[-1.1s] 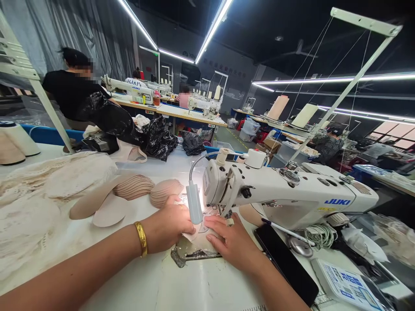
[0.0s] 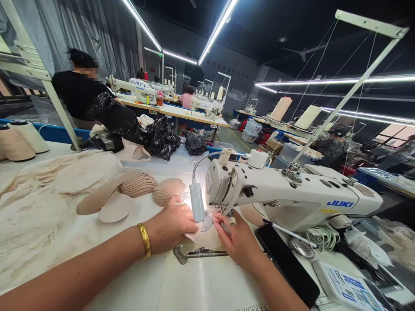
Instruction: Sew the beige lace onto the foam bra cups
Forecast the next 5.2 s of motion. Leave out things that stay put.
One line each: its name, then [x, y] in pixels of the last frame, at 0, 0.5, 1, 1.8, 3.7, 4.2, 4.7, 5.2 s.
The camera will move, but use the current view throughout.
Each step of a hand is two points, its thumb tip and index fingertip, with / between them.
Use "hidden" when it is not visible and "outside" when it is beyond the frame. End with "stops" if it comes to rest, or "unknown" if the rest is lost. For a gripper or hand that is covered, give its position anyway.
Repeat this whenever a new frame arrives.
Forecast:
beige lace piece with foam cup: [195, 225] [195, 226] [200, 232] [193, 207] [81, 175] stops
beige lace piece: hidden hidden hidden hidden outside outside outside [150, 304]
right hand: [219, 222]/[214, 222] [219, 224]/[215, 229] [213, 238]/[206, 242] [211, 231]/[204, 230] [137, 299]/[150, 302] [159, 265]/[161, 281] [154, 286]/[160, 298] [168, 252]/[171, 265]

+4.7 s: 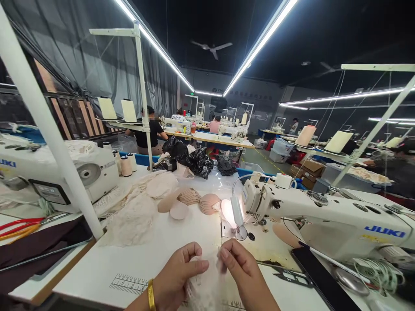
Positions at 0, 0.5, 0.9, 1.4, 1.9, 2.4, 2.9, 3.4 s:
beige lace piece: [207, 281] [212, 268] [210, 284] [215, 288] [226, 247] [225, 243] [203, 220] [200, 224]
beige foam bra cup: [168, 201] [170, 198] [199, 256] [213, 269] [223, 246] [230, 244] stops
left hand: [209, 260]/[198, 259] [167, 200]/[171, 197] [203, 246]/[197, 250] [221, 260]/[213, 248] [214, 247]/[216, 252] [224, 240]/[221, 249] stops
right hand: [221, 246]/[220, 260] [221, 236]/[221, 250] [225, 232]/[219, 243] [232, 249]/[230, 250] [234, 241]/[232, 250] [245, 247]/[233, 247] [237, 254]/[233, 253] [234, 250]/[236, 250]

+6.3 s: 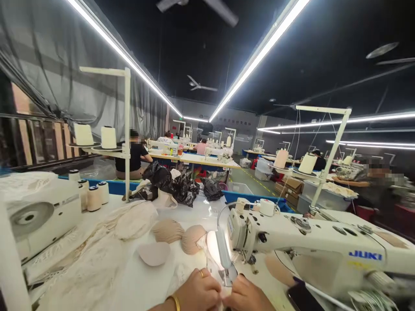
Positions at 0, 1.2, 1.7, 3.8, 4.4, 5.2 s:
beige lace piece: [185, 273] [216, 287] [224, 290] outside outside [206, 306]
beige foam bra cup: [224, 296] [226, 287] [228, 281] outside outside outside
left hand: [221, 307]/[217, 304] [222, 286]/[226, 296] [225, 277]/[223, 288] [196, 304]/[200, 299] [205, 309]/[209, 303] [224, 303]/[233, 306]
right hand: [228, 302]/outside [239, 297]/[231, 297] [242, 288]/[230, 283] unknown

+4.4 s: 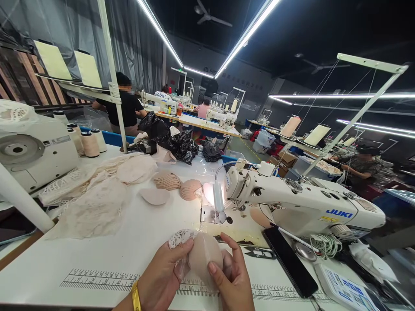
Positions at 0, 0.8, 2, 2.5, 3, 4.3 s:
beige lace piece: [188, 249] [198, 234] [219, 243] [217, 238] [216, 229] [220, 223]
beige foam bra cup: [206, 257] [212, 248] [217, 224] [218, 223] [216, 216] [217, 213]
left hand: [197, 235]/[200, 232] [214, 232]/[220, 235] [208, 236]/[204, 239] [204, 231]/[204, 234] [200, 219]/[203, 225] [209, 224]/[209, 225]
right hand: [214, 260]/[219, 233] [217, 266]/[226, 229] [229, 224]/[219, 226] [232, 226]/[221, 225] [229, 230]/[220, 235] [237, 219]/[229, 216]

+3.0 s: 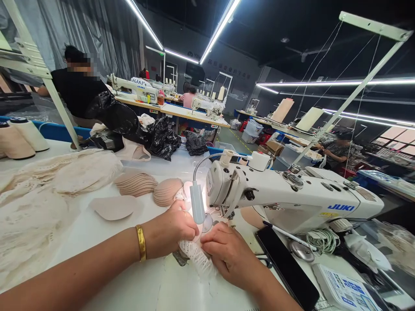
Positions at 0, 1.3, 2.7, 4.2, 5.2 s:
beige lace piece: [197, 246] [203, 235] [200, 233] [200, 230] [190, 200]
beige foam bra cup: [198, 228] [200, 223] [201, 228] [203, 230] [192, 200]
left hand: [177, 233]/[180, 243] [189, 238]/[189, 240] [181, 232]/[189, 239] [187, 227]/[198, 234] [190, 220]/[191, 228]
right hand: [214, 245]/[202, 255] [224, 228]/[214, 225] [218, 235]/[204, 218] [223, 226]/[214, 222] [215, 236]/[203, 233]

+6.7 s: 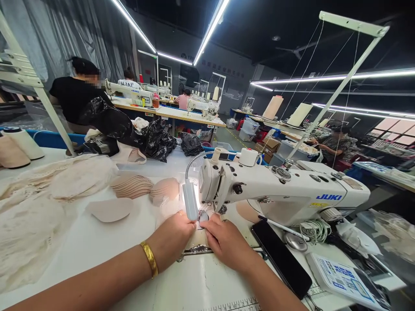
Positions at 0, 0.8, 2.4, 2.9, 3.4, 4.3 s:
black thread snips: [259, 251] [259, 251] [259, 251] [247, 249] [187, 281] [245, 265]
beige lace piece: hidden hidden outside outside outside [165, 265]

